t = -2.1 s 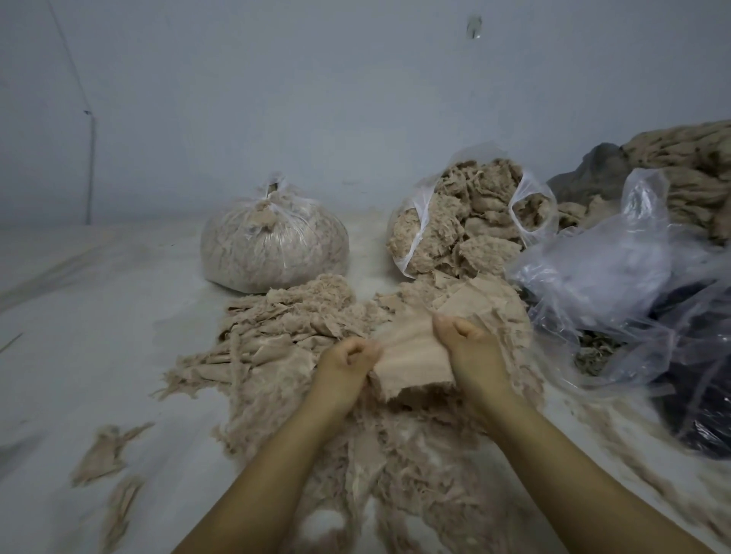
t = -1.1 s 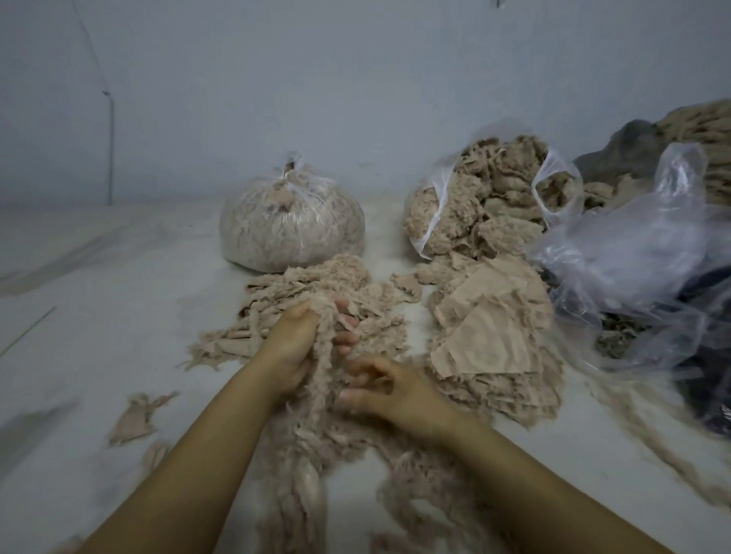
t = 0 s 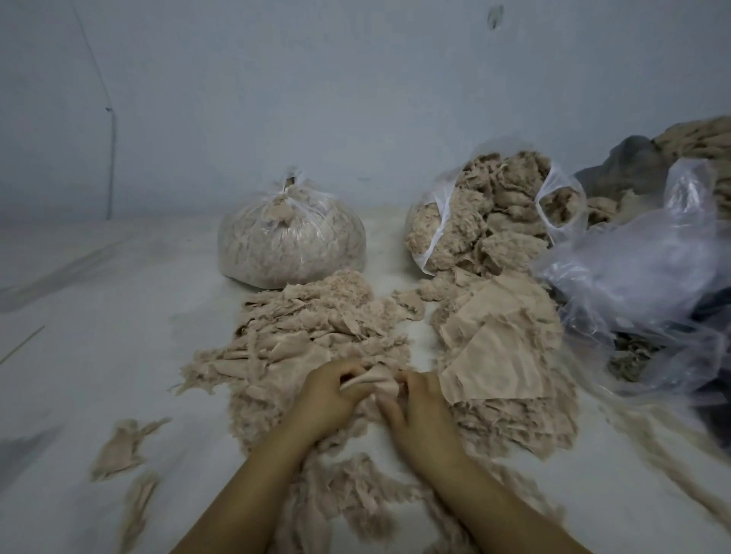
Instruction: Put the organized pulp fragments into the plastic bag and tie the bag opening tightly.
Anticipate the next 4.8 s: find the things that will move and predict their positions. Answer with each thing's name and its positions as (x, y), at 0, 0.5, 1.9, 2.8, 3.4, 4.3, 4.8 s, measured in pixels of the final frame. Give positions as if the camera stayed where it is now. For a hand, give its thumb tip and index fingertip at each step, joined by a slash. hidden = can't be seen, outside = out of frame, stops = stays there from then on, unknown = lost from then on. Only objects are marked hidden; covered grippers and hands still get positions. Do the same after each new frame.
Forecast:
beige pulp sheet: (373, 382) (367, 387) (376, 402) (370, 396) (365, 375) (334, 391) (303, 363)
left hand: (374, 386)/(372, 389) (372, 379)/(348, 375) (385, 376)/(380, 400) (388, 384)/(388, 375) (338, 353)/(351, 350) (303, 339)/(314, 338) (283, 332)/(302, 332)
right hand: (378, 392)/(391, 377) (389, 362)/(392, 372) (399, 346)/(387, 355) (379, 360)/(376, 379) (401, 343)/(407, 379) (342, 410)/(361, 386) (348, 415)/(359, 379)

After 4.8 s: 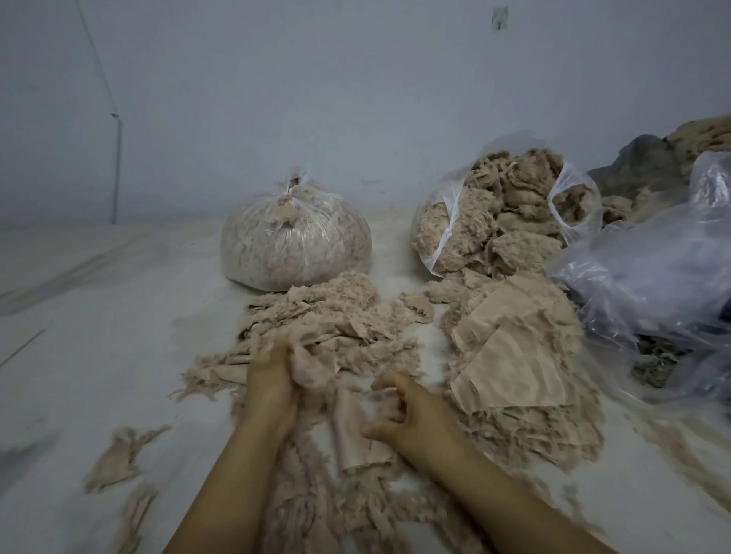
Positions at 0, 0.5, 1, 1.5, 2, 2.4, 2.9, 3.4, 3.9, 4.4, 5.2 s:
beige pulp sheet: (308, 368) (371, 384) (356, 367) (352, 369) (388, 388) (401, 385) (500, 365) (513, 371) stops
beige pulp sheet: (361, 434) (361, 434) (361, 434) (361, 434) (361, 434) (361, 434) (361, 434) (363, 423) (372, 407) (364, 392) (383, 377)
left hand: (287, 335)/(307, 335) (362, 350)/(372, 357) (330, 337)/(349, 354) (329, 335)/(346, 342) (364, 352)/(374, 358) (359, 345)/(375, 366) (378, 392)/(365, 393) (367, 361)/(367, 357) (353, 352)/(347, 372) (359, 331)/(359, 350) (344, 344)/(354, 360)
right hand: (357, 423)/(367, 385) (379, 370)/(384, 394) (351, 403)/(361, 392) (348, 422)/(363, 393) (410, 352)/(399, 358) (435, 332)/(423, 344) (518, 315)/(515, 320) (363, 396)/(366, 398) (394, 371)/(412, 394) (391, 365)/(385, 374) (408, 350)/(407, 365)

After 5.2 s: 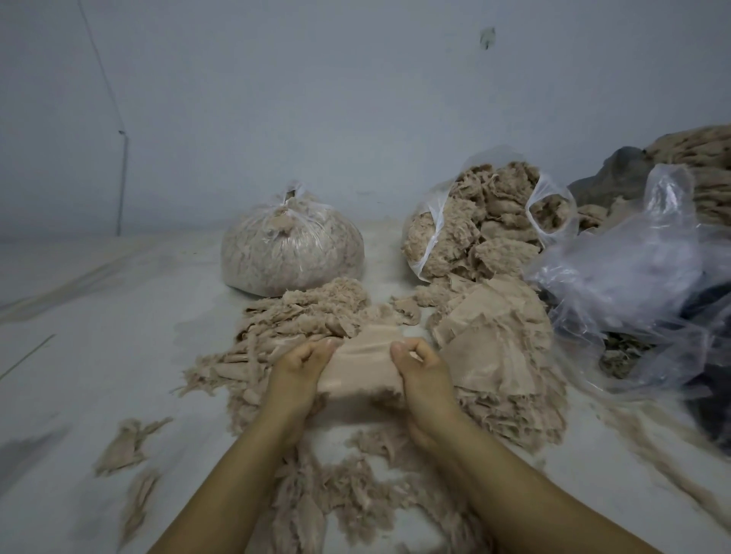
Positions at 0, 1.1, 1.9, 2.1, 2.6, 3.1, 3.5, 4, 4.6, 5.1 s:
beige pulp sheet: (363, 366) (485, 341) (489, 348) stops
beige pulp sheet: hidden hidden hidden hidden hidden (353, 388) (378, 387) (363, 402) (356, 402) (345, 387)
left hand: (332, 339)/(340, 354) (386, 336)/(396, 352) (462, 463)/(477, 453) (414, 427)/(429, 423) (318, 381)/(308, 355) (352, 373)/(353, 353) (356, 371)/(347, 360) (371, 388)/(369, 368) (345, 356)/(357, 379) (325, 334)/(335, 347)
right hand: (389, 344)/(387, 357) (501, 305)/(510, 313) (486, 353)/(482, 342) (448, 399)/(433, 398) (373, 385)/(364, 381) (363, 377)/(364, 383) (390, 352)/(386, 360) (371, 364)/(376, 367) (364, 365)/(364, 383) (370, 354)/(365, 393)

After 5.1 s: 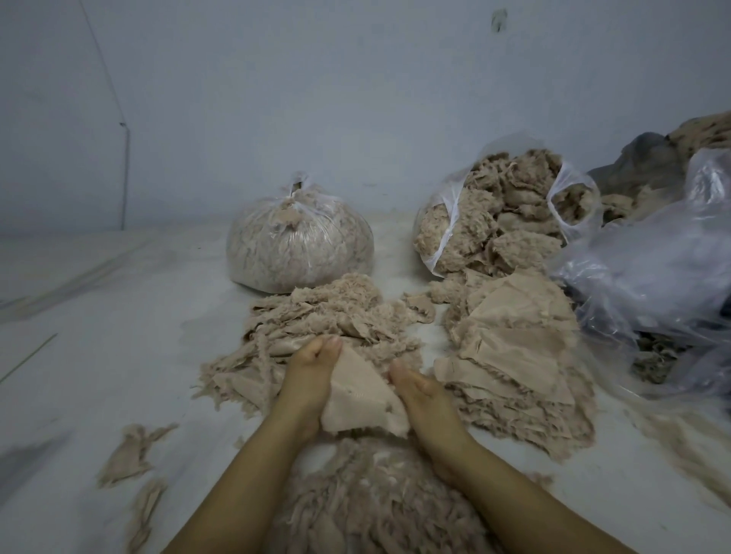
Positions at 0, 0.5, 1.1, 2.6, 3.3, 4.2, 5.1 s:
beige pulp sheet: (362, 396) (367, 399) (391, 391) (491, 351) (491, 351) hidden hidden
small beige pulp sheet: (305, 378) (305, 378) hidden (379, 408) (387, 389) (466, 341) (479, 349)
left hand: (338, 336)/(348, 350) (372, 340)/(378, 365) (346, 350)/(359, 359) (372, 351)/(377, 367) (369, 356)/(375, 350) (366, 356)/(356, 387) (362, 375)/(356, 398)
right hand: (387, 358)/(383, 401) (378, 367)/(376, 377) (401, 341)/(414, 365) (381, 369)/(391, 359) (394, 355)/(399, 365) (479, 311)/(482, 313) (409, 371)/(421, 387)

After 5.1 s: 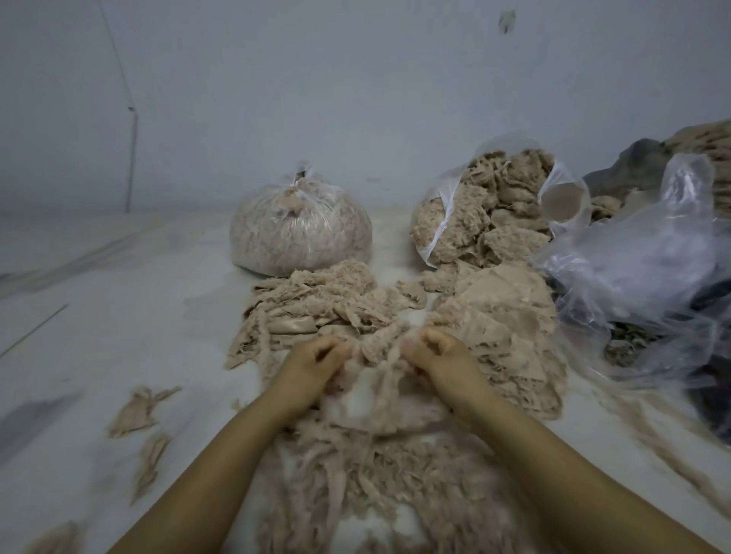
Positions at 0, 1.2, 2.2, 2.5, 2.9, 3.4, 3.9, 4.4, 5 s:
ribbed beige pulp sheet: (383, 366) (360, 379) (354, 341) (360, 335) (413, 321) (423, 303) (465, 301) (460, 305) (460, 305)
triangular beige pulp sheet: hidden hidden hidden hidden hidden hidden (394, 341) (370, 330) (380, 359)
left hand: (353, 346)/(347, 366) (370, 345)/(364, 357) (363, 323)/(377, 336) (349, 317)/(353, 335) (355, 316)/(352, 331) (403, 347)/(409, 353) (376, 345)/(365, 324) (352, 335)/(360, 317) (389, 341)/(383, 323)
right hand: (396, 344)/(406, 357) (352, 367)/(351, 369) (370, 332)/(355, 335) (393, 325)/(391, 347) (429, 300)/(428, 320) (440, 290)/(431, 305) (431, 322)/(426, 323) (387, 332)/(382, 339) (377, 334)/(368, 349)

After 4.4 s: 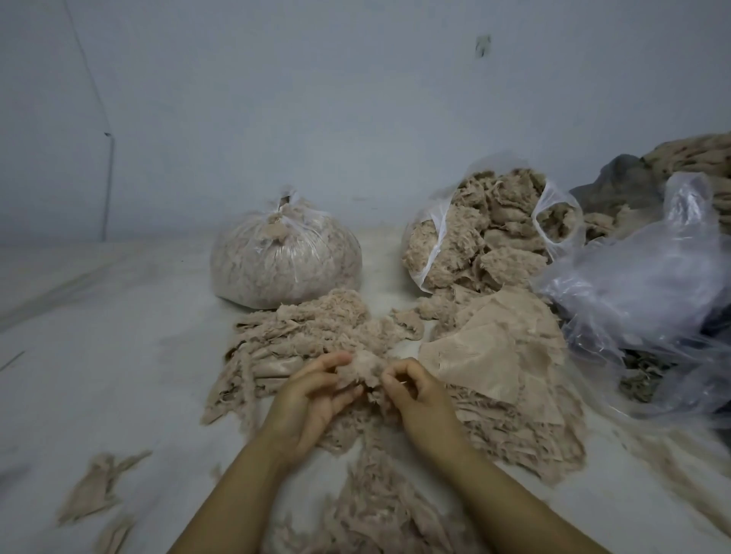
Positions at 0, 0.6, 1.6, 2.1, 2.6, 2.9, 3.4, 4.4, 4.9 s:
triangular beige pulp sheet: (365, 372) (379, 407) (379, 411) (391, 393) (460, 363) (463, 350) (477, 358) (479, 364) (479, 364)
crumpled beige pulp scrap: hidden hidden hidden hidden hidden hidden (341, 422) (351, 408) (353, 418)
left hand: (346, 381)/(354, 359) (388, 389)/(381, 365) (359, 366)/(361, 393) (347, 368)/(350, 388) (357, 401)/(345, 397) (376, 386)/(384, 393) (477, 427)/(470, 440) (342, 392)/(332, 384) (322, 365)/(333, 366)
right hand: (385, 376)/(380, 385) (375, 381)/(366, 398) (398, 369)/(390, 387) (412, 344)/(404, 353) (483, 321)/(475, 335) (487, 334)/(474, 342) (511, 326)/(511, 347) (359, 400)/(366, 398) (358, 404)/(366, 412)

